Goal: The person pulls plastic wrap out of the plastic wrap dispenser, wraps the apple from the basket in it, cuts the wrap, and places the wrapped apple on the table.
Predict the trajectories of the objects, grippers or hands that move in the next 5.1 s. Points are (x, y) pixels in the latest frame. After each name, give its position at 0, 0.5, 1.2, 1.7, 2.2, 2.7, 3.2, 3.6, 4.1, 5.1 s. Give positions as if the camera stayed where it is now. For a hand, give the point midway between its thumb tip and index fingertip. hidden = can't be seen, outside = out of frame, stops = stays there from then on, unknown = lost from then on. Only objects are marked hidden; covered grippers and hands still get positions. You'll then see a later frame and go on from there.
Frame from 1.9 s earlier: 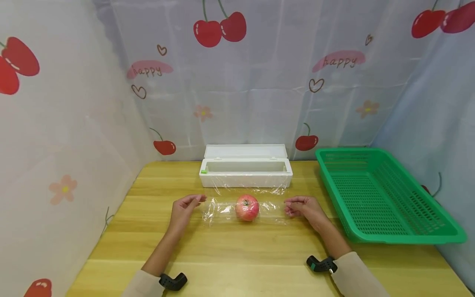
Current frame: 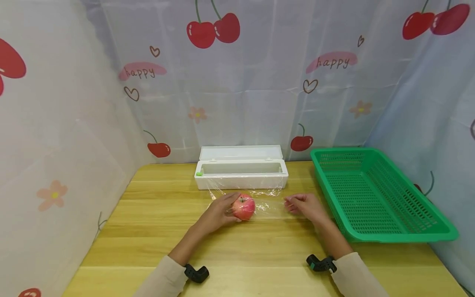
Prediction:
clear plastic wrap sheet: (249, 204) (246, 202) (243, 199) stops
left hand: (243, 207) (243, 205) (243, 204) (245, 204) (242, 202) (242, 199) (238, 193) (240, 201) (243, 205) (244, 203)
right hand: (289, 198) (265, 198) (249, 206) (250, 206) (248, 205) stops

